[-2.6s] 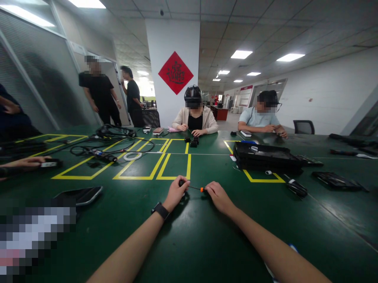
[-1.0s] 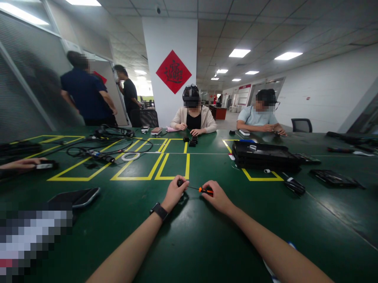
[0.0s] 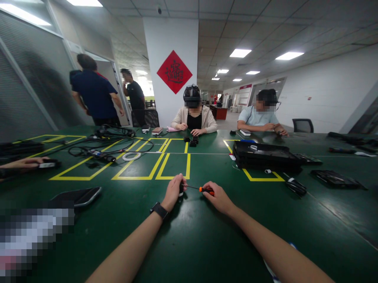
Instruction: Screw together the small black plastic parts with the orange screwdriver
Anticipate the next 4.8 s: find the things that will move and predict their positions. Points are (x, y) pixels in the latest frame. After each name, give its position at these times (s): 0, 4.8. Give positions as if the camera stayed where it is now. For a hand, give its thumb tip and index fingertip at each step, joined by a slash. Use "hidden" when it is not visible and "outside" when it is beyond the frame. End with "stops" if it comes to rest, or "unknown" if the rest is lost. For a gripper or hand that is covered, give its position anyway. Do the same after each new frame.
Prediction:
left hand: (182, 175)/(187, 182) (189, 181)/(187, 183)

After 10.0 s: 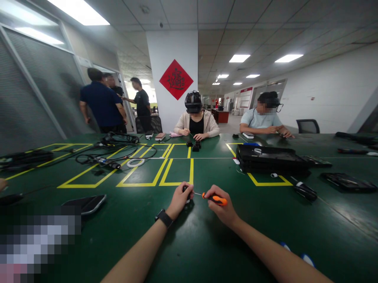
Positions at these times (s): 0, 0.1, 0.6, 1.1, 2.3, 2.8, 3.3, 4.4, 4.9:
left hand: (193, 185)/(193, 190) (193, 185)/(193, 191) (193, 185)/(193, 191) (193, 185)/(193, 191) (193, 185)/(192, 191) (192, 185)/(193, 190) (185, 181)/(192, 189) stops

